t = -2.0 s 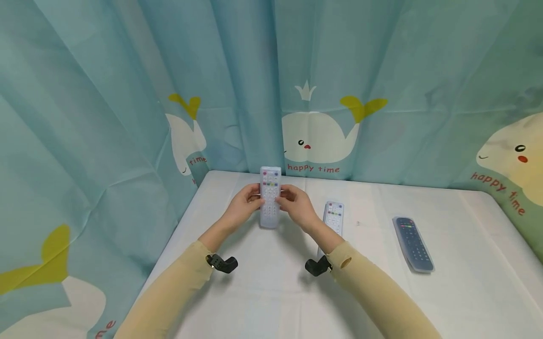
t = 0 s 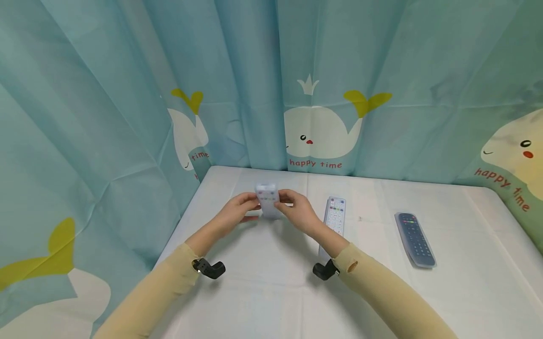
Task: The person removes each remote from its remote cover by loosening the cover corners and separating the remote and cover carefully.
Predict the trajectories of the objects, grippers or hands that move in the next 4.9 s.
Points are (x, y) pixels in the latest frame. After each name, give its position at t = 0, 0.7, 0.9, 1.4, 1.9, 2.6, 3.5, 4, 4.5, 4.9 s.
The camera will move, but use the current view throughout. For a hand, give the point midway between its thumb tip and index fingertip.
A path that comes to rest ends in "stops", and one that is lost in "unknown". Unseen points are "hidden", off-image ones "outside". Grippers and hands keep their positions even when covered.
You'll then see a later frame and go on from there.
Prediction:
white remote control: (268, 202) (262, 222) (262, 229) (264, 239) (266, 243) (268, 233) (270, 221) (272, 214) (274, 209) (275, 204)
translucent silicone remote cover: (268, 203) (262, 223) (261, 231) (263, 241) (265, 246) (268, 236) (270, 224) (272, 217) (273, 212) (274, 207)
left hand: (260, 199) (261, 215) (262, 219) (260, 228) (263, 233) (265, 221) (265, 208) (267, 202) (268, 198) (268, 195)
right hand: (274, 199) (270, 222) (270, 227) (279, 230) (275, 234) (276, 224) (277, 213) (280, 206) (281, 201) (281, 198)

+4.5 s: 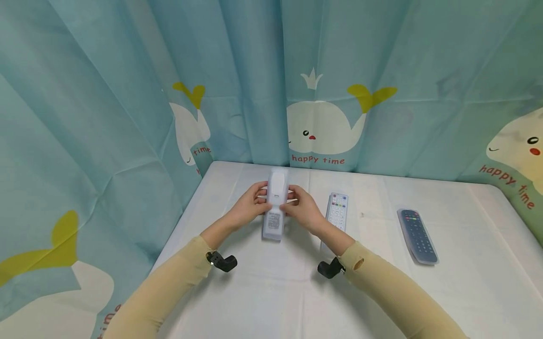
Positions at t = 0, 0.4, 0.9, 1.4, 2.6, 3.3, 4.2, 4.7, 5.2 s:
left hand: (270, 193) (270, 190) (270, 188) (270, 188) (270, 181) (272, 180) (273, 182) stops
right hand: (283, 197) (283, 194) (284, 191) (283, 192) (284, 187) (284, 170) stops

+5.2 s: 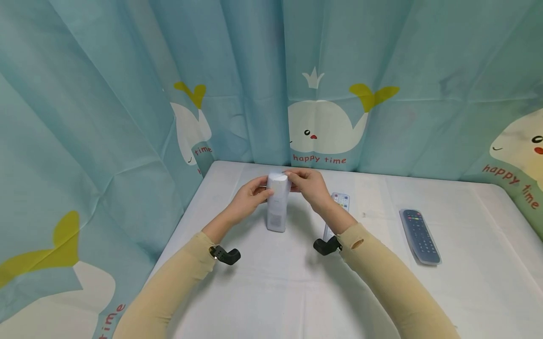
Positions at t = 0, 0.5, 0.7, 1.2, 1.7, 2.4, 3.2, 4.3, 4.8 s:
left hand: (273, 184) (273, 185) (273, 186) (273, 187) (273, 186) (269, 178) (268, 173) (267, 201) (263, 188)
right hand: (285, 173) (283, 176) (281, 178) (280, 181) (284, 179) (279, 183) (279, 183) (280, 183) (280, 177)

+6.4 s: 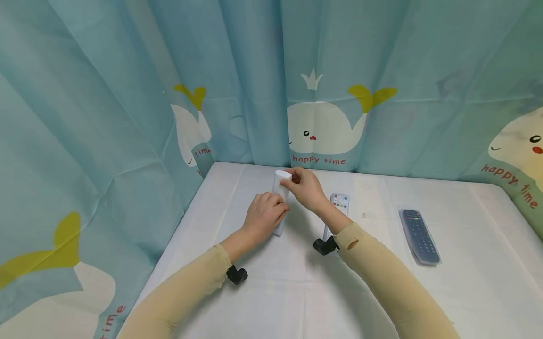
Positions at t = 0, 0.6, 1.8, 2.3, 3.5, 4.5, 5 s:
left hand: (289, 209) (275, 205) (266, 202) (265, 212) (286, 208) (286, 215) (276, 211)

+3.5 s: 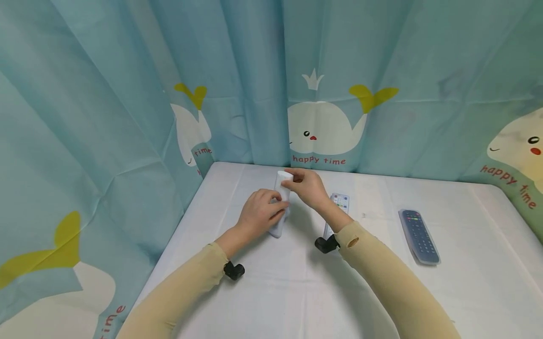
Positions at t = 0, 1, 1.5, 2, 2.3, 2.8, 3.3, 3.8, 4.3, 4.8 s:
left hand: (286, 208) (286, 215) (276, 211) (264, 207) (264, 206) (264, 212) (263, 216) (269, 210) (283, 213) (284, 215)

